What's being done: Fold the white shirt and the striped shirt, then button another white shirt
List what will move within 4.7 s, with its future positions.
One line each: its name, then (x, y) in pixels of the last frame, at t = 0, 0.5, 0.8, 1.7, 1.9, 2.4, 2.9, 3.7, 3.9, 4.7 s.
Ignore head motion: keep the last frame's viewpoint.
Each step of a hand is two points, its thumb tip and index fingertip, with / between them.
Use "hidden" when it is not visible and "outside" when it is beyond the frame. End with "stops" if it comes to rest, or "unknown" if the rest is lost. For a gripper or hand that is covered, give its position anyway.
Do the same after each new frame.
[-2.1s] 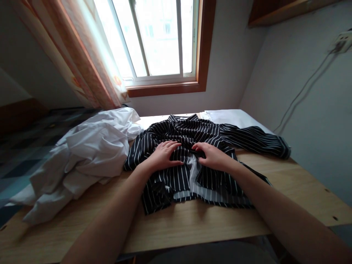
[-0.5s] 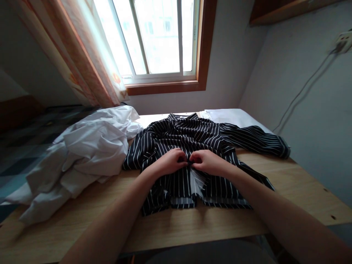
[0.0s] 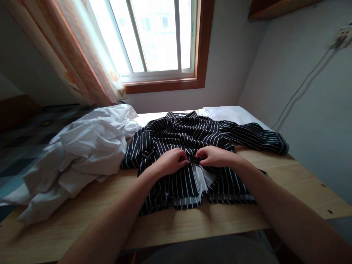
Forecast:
right hand: (202, 164)/(196, 163) (195, 156)/(191, 155) (194, 157)/(190, 155) (194, 156)/(190, 156) (191, 158)/(190, 157) (190, 155)/(190, 156) (190, 153)/(189, 155) (189, 155)/(188, 155) stops

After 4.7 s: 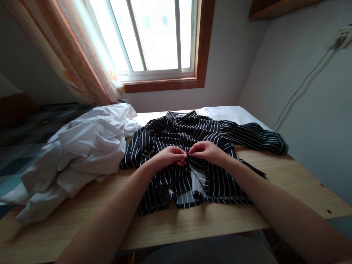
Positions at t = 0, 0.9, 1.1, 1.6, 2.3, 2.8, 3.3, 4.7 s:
left hand: (189, 158)/(186, 159) (188, 148)/(186, 156) (190, 153)/(187, 158) (188, 156)/(187, 159) (189, 151)/(187, 155) (187, 148)/(189, 152) (187, 147)/(187, 151) (164, 184)/(175, 182)
right hand: (191, 156)/(188, 155) (188, 156)/(189, 156) (188, 158)/(190, 157) (188, 159)/(191, 159) (189, 150)/(193, 157) (190, 147)/(191, 153) (190, 146)/(193, 154) (193, 156)/(193, 153)

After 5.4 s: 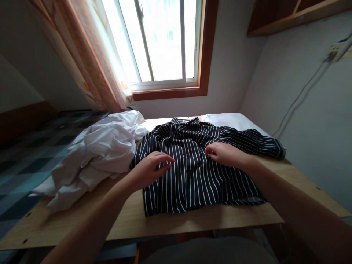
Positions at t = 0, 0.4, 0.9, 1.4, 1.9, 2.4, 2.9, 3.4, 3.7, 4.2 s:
black shirt with white stripes: (191, 161) (192, 166) (193, 169) (192, 171) (192, 172) (191, 173) (190, 174) (190, 174) (190, 173) (190, 171)
left hand: (173, 167)/(175, 165) (179, 187)/(178, 167) (180, 190)/(182, 181) (184, 163)/(180, 149) (190, 202)/(188, 175) (185, 147)/(183, 139) (186, 148)/(185, 143) (185, 144)/(184, 138) stops
right hand: (210, 156)/(207, 157) (217, 183)/(210, 168) (221, 182)/(214, 176) (198, 156)/(201, 140) (201, 154)/(199, 150) unknown

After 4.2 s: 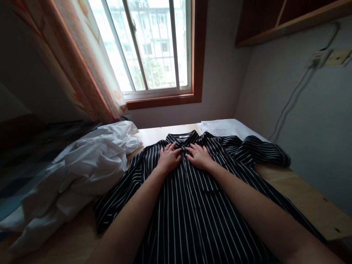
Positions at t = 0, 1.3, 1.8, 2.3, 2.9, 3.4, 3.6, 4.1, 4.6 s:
right hand: (186, 155)/(186, 148) (188, 153)/(191, 146) (203, 138)/(202, 135) (208, 134)/(211, 132) (194, 142)/(195, 142) (190, 143)/(195, 139) (191, 144)/(195, 139) stops

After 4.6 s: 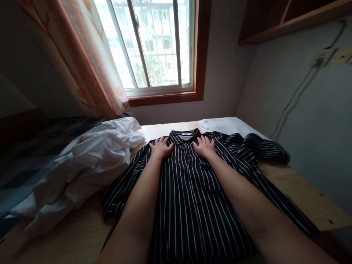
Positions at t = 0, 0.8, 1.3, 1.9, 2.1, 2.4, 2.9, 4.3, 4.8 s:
left hand: (173, 143)/(168, 138) (170, 143)/(165, 139) (168, 141)/(167, 136) (182, 145)/(178, 140) (182, 146)/(184, 145) (183, 146)/(184, 144) (180, 147)/(182, 144) (182, 144)/(184, 138) (128, 174)/(118, 186)
right hand: (193, 142)/(198, 137) (191, 138)/(196, 134) (191, 137)/(195, 133) (191, 139)/(188, 138) (189, 146)/(186, 145) (188, 148)/(185, 145) (189, 149)/(185, 145) (184, 146)/(185, 140) (184, 144)/(185, 140)

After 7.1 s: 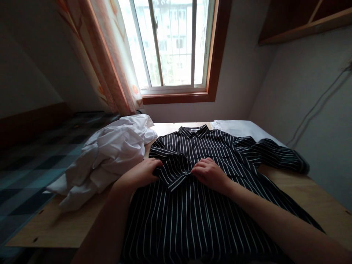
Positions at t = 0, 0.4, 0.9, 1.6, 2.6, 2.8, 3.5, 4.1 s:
left hand: (157, 178)/(164, 169) (150, 170)/(154, 171) (150, 164)/(157, 162) (161, 140)/(165, 140) (166, 141)/(170, 138) (165, 149)/(166, 144) (176, 151)/(168, 141) (183, 155)/(177, 146)
right hand: (194, 173)/(192, 176) (209, 162)/(205, 161) (209, 159)/(209, 161) (203, 162)/(205, 164) (203, 156)/(205, 161) (203, 158)/(204, 161) (204, 158)/(204, 161) (207, 159)/(205, 159)

